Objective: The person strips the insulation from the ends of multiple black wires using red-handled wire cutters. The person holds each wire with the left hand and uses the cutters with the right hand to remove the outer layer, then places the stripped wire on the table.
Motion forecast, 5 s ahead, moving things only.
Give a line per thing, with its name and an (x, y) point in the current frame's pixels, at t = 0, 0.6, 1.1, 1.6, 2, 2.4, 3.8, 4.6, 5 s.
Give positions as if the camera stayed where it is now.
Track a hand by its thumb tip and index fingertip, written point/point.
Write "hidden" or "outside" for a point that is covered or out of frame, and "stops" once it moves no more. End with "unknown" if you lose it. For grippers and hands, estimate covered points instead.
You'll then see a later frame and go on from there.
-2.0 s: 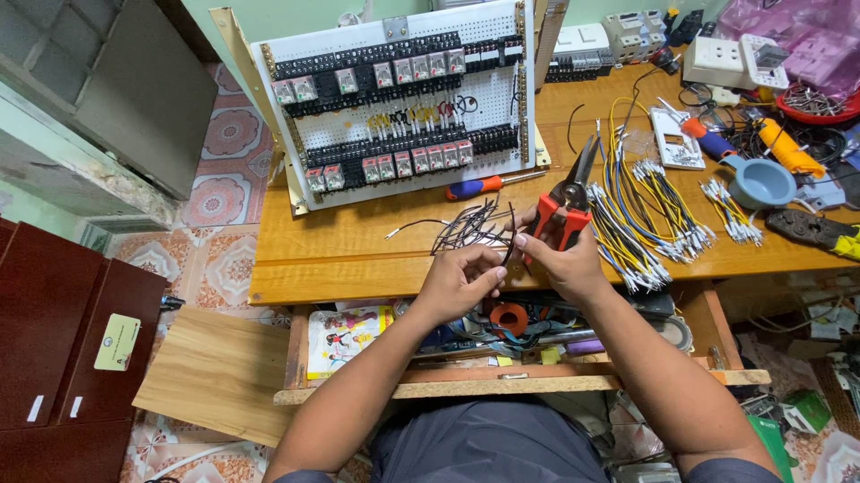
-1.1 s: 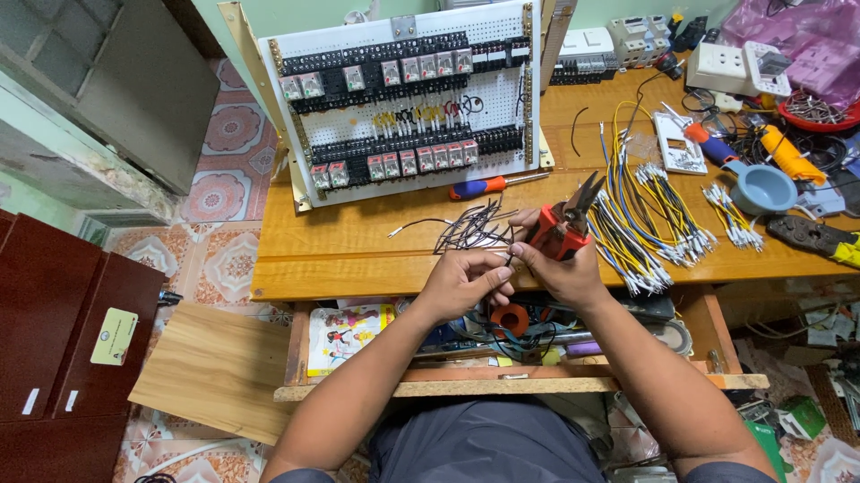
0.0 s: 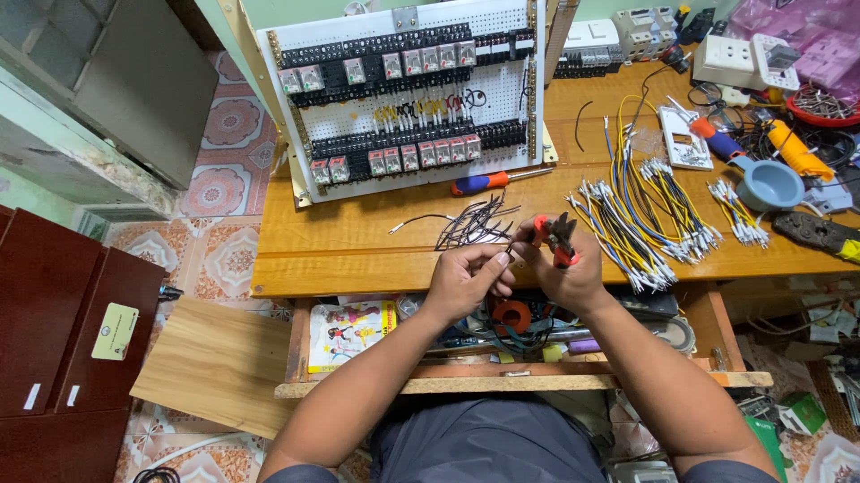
red-handled wire cutters: (558, 237) (550, 248) (542, 247) (552, 201) (531, 171) (496, 163) (542, 257) stops
short black wire: (509, 251) (512, 255) (512, 257) (513, 229) (504, 215) (491, 217) (467, 202) (468, 200) (475, 221)
long black wire: (494, 329) (489, 322) (486, 321) (483, 299) (479, 288) (477, 284) (497, 295) (497, 294) (495, 285)
left hand: (505, 257)/(512, 255) (511, 260)/(518, 254) (510, 258)/(518, 253) (503, 250)/(507, 249) (491, 242)/(493, 240) (490, 246)/(488, 236) (476, 233)/(475, 232) (476, 234)/(476, 233) (484, 242)/(483, 244)
right hand: (512, 242)/(519, 229) (511, 241)/(518, 230) (515, 244)/(518, 234) (538, 201)/(536, 196) (523, 177)/(523, 165) (501, 170)/(492, 159) (585, 275)/(565, 257) (570, 274)/(557, 252) (563, 279)/(563, 249)

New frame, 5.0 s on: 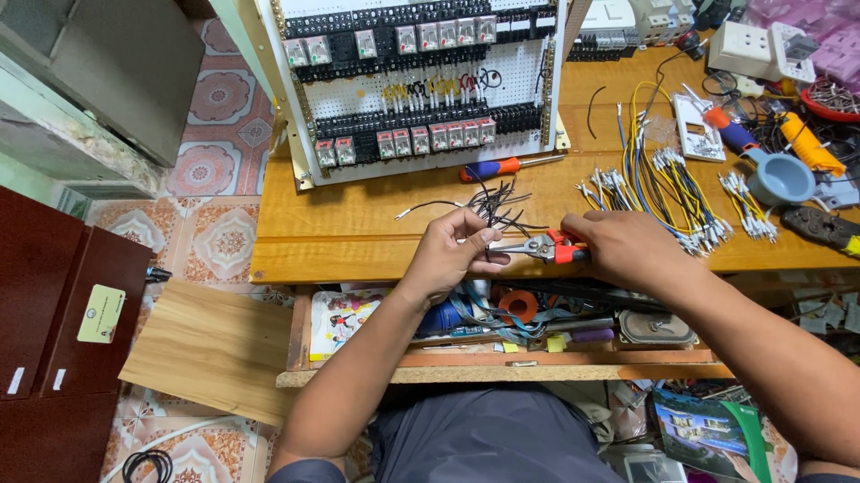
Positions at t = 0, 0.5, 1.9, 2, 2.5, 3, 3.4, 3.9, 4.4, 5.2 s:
red-handled wire cutters: (544, 248) (561, 224) (582, 182) (579, 182) (596, 178) (547, 206) (576, 197) (619, 191) (579, 219) (548, 235)
short black wire: (485, 208) (484, 201) (508, 219) (514, 220) (541, 209) (509, 233) (522, 234) (525, 230) (520, 238) (512, 236)
long black wire: (504, 275) (532, 242) (510, 267) (511, 271) (508, 259) (494, 268) (490, 278) (487, 283) stops
left hand: (495, 231)/(492, 233) (492, 225)/(489, 229) (507, 246)/(506, 244) (511, 253)/(511, 250) (486, 226)/(474, 203) (503, 226)/(507, 220) (509, 246)/(514, 237) (502, 244)/(503, 232) (513, 252)/(513, 239) (514, 247)/(511, 240)
right hand: (571, 269)/(572, 239) (543, 255)/(543, 238) (526, 225)/(535, 210) (524, 230)/(534, 212) (536, 226)/(549, 206) (498, 255)/(505, 234) (520, 242)/(529, 224) (541, 218)/(558, 201) (521, 229)/(532, 223) (515, 232)/(521, 224)

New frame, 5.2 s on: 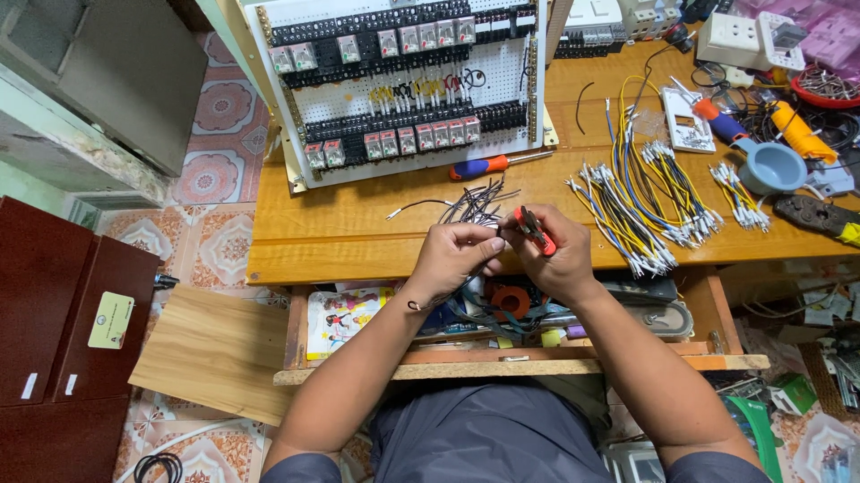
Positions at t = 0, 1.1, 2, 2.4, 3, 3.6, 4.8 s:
red-handled wire cutters: (533, 229) (492, 164) (534, 225) (527, 226) (527, 229) (528, 231) (533, 199)
short black wire: (500, 232) (480, 208) (457, 199) (460, 199) (460, 198) (464, 201) (429, 181)
long black wire: (477, 282) (471, 263) (468, 257) (468, 256) (468, 257) (467, 257) (484, 237)
left hand: (502, 243)/(501, 236) (486, 235)/(482, 222) (458, 203)/(458, 204) (461, 203)/(461, 204) (461, 203)/(461, 206) (466, 208)/(465, 210) (444, 190)/(445, 200)
right hand: (502, 228)/(506, 220) (480, 174)/(481, 160) (563, 241)/(557, 222) (553, 242)/(550, 225) (550, 243)/(549, 230) (559, 245)/(552, 232) (502, 244)/(501, 217)

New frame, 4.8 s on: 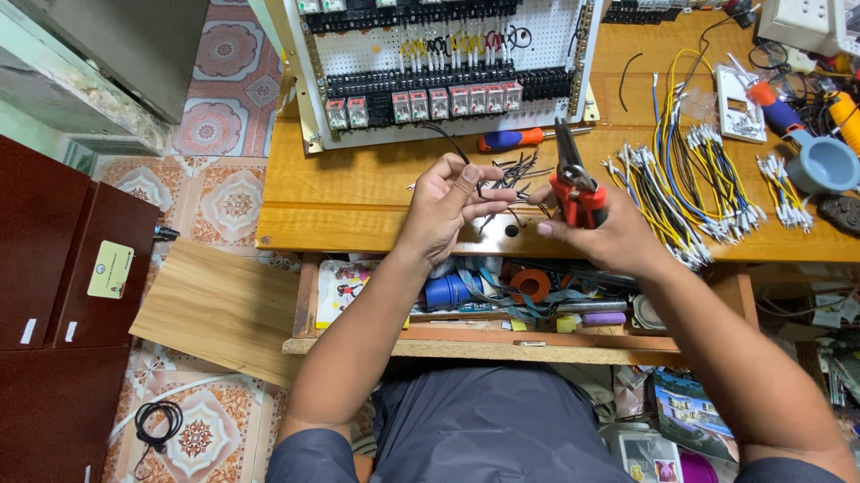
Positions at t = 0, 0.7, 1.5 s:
red-handled wire cutters: (574, 181) (714, 128) (709, 125)
short black wire: (460, 152) (615, 142) (607, 152)
left hand: (475, 163)/(474, 174) (494, 203)/(491, 187) (496, 172)/(495, 154)
right hand: (534, 227)/(535, 198) (626, 160)/(652, 147) (619, 169)/(637, 148)

